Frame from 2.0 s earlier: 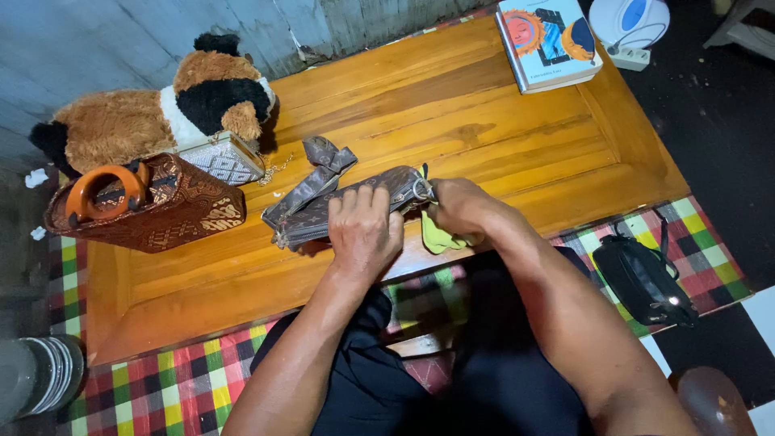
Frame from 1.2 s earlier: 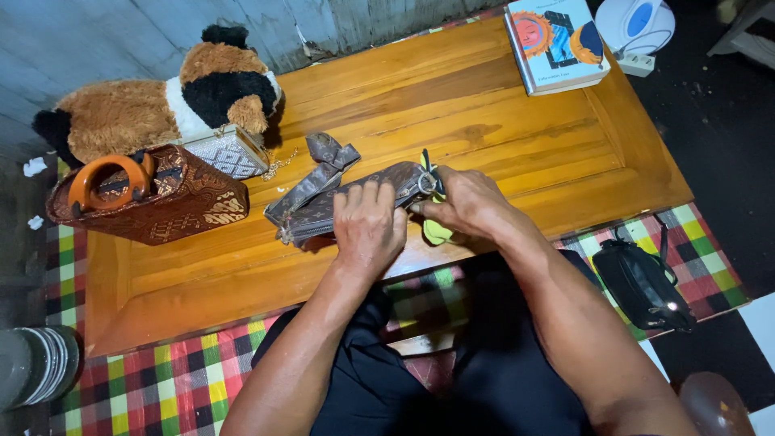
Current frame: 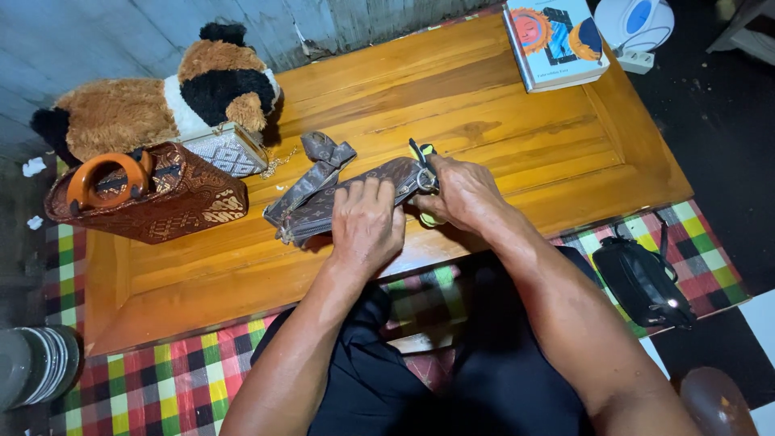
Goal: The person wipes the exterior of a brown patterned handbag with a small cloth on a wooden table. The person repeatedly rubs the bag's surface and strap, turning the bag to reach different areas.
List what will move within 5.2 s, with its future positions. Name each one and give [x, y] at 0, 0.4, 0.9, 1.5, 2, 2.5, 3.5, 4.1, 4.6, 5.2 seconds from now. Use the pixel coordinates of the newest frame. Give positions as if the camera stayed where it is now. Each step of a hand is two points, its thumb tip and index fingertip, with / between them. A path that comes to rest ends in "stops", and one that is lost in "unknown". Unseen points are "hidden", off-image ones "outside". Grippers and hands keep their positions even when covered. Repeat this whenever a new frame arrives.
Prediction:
brown monogram handbag with strap: [356, 194] [354, 193] [354, 191] [353, 189] [351, 190] [399, 184] [410, 173] [406, 169] [407, 168] [412, 163]
yellow and grey cloth: [431, 200] [435, 203] [429, 198] [427, 192] [439, 205] [469, 198] [443, 221] [430, 208] [427, 210] [427, 220]
left hand: [396, 211]/[390, 187] [396, 208]/[391, 187] [391, 204]/[386, 183] [387, 214]/[385, 180] [386, 213]/[378, 188] [380, 208]/[368, 194] [395, 197]/[378, 183] [393, 204]/[380, 182] [393, 203]/[381, 182] [392, 215]/[387, 167]
right hand: [411, 202]/[427, 164] [428, 199]/[433, 170] [427, 192]/[430, 158] [422, 188]/[422, 159] [429, 186]/[434, 176] [459, 175]/[471, 167] [394, 244]/[402, 233] [432, 179]/[437, 168] [427, 188]/[436, 181] [418, 195]/[409, 190]

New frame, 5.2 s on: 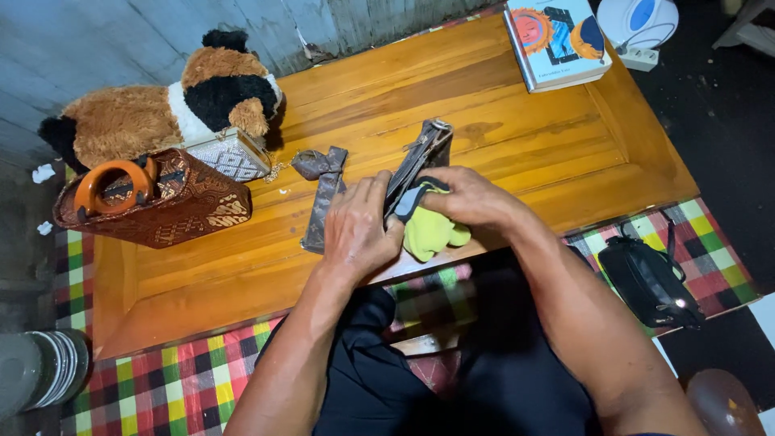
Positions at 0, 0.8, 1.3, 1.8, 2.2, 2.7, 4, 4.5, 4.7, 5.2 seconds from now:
brown monogram handbag with strap: [413, 168] [411, 168] [415, 173] [418, 182] [409, 185] [405, 185] [412, 197] [416, 193] [419, 187] [396, 178]
yellow and grey cloth: [429, 225] [426, 216] [424, 230] [427, 231] [429, 228] [426, 223] [448, 206] [446, 207] [444, 211] [445, 167]
left hand: [394, 220]/[388, 173] [386, 211]/[389, 173] [396, 213]/[397, 178] [395, 209]/[399, 184] [410, 217]/[403, 208] [374, 195]/[374, 206] [384, 196]/[378, 200] [389, 199]/[382, 186] [409, 220]/[397, 198] [381, 189]/[373, 195]
right hand: [420, 200]/[410, 194] [419, 185]/[411, 162] [413, 202]/[401, 158] [417, 201]/[418, 180] [420, 204]/[419, 176] [428, 203]/[435, 193] [462, 186]/[438, 178] [448, 188]/[435, 164] [444, 188]/[432, 159] [468, 139]/[474, 105]

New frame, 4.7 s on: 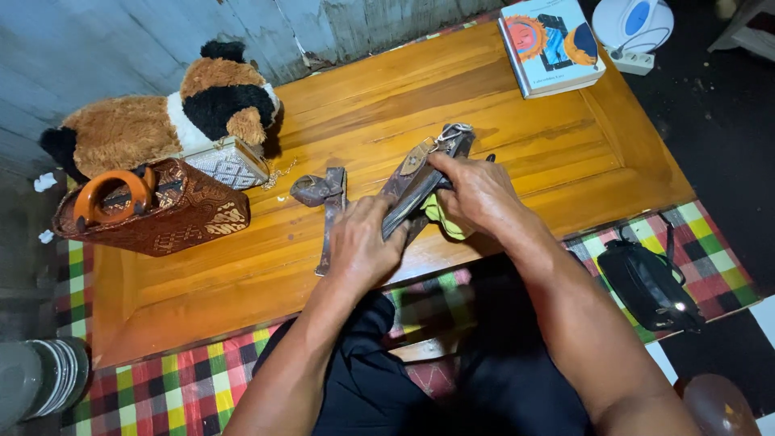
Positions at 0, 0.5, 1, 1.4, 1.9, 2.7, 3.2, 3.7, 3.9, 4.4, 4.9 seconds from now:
brown monogram handbag with strap: [417, 191] [394, 182] [388, 161] [380, 160] [379, 158] [391, 161] [391, 163] [390, 163] [390, 170] [389, 167] [395, 169]
yellow and grey cloth: [442, 214] [442, 171] [409, 184] [398, 178] [392, 192] [424, 179] [404, 210] [403, 215] [417, 185] [404, 197] [424, 170]
left hand: [407, 224]/[395, 202] [379, 194]/[372, 199] [365, 183]/[365, 201] [357, 184]/[359, 199] [352, 182]/[357, 186] [385, 190]/[393, 202] [368, 187]/[373, 191] [370, 189]/[373, 194] [380, 196]/[378, 194] [364, 197]/[360, 194] [377, 211]/[370, 204]
right hand: [442, 192]/[429, 164] [465, 144]/[470, 110] [398, 212]/[386, 173] [397, 202]/[391, 176] [388, 219]/[373, 188] [424, 199]/[415, 173] [417, 217]/[400, 201] [419, 227]/[403, 207] [437, 206]/[423, 183] [425, 210]/[403, 194] [440, 185]/[443, 165]

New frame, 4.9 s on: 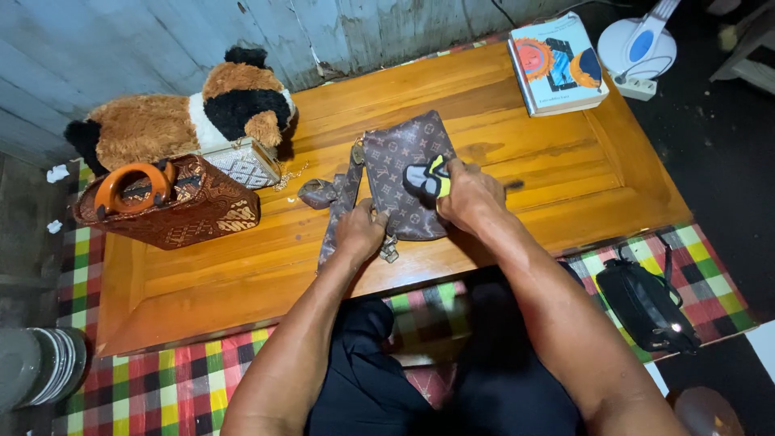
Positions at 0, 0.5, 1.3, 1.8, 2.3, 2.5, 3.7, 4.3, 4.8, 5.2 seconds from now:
brown monogram handbag with strap: [402, 177] [402, 193] [397, 195] [388, 182] [389, 184] [388, 178] stops
yellow and grey cloth: [430, 179] [408, 231] [424, 188] [425, 193] [433, 181] [424, 194] [424, 195] [427, 189] stops
left hand: [383, 216]/[376, 209] [357, 212]/[353, 197] [438, 259]/[416, 234] [386, 247]/[394, 224] [401, 248]/[392, 226] [403, 248]/[391, 221] [405, 249]/[390, 219] stops
right hand: [445, 194]/[448, 175] [415, 238]/[414, 217] [444, 199]/[436, 178] [427, 208]/[417, 194] [444, 193]/[434, 174] [422, 218]/[409, 204] [420, 218]/[412, 202] [421, 214]/[414, 196] [425, 205]/[424, 191] [420, 215]/[416, 196]

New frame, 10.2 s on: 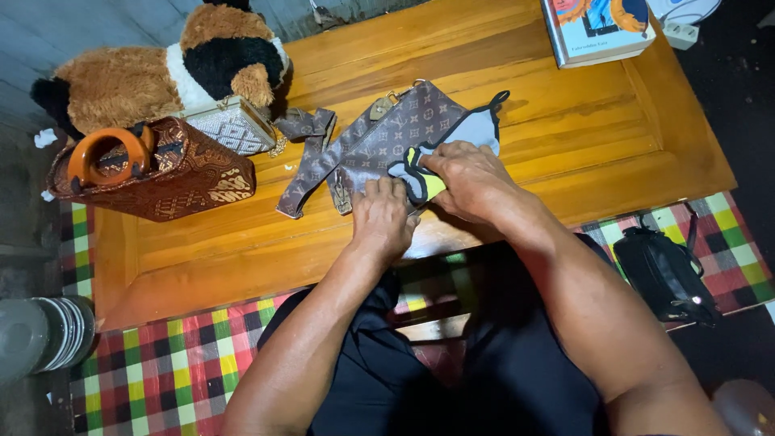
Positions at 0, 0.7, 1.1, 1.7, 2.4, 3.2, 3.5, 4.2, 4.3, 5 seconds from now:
yellow and grey cloth: [436, 151] [439, 153] [450, 143] [439, 154] [439, 133] [440, 151] stops
right hand: [434, 198]/[422, 163] [432, 187]/[426, 161] [457, 171]/[454, 144] [450, 184]/[438, 155] [450, 159]/[444, 124] [449, 179]/[438, 146] [446, 187]/[432, 154] [449, 188]/[433, 153] stops

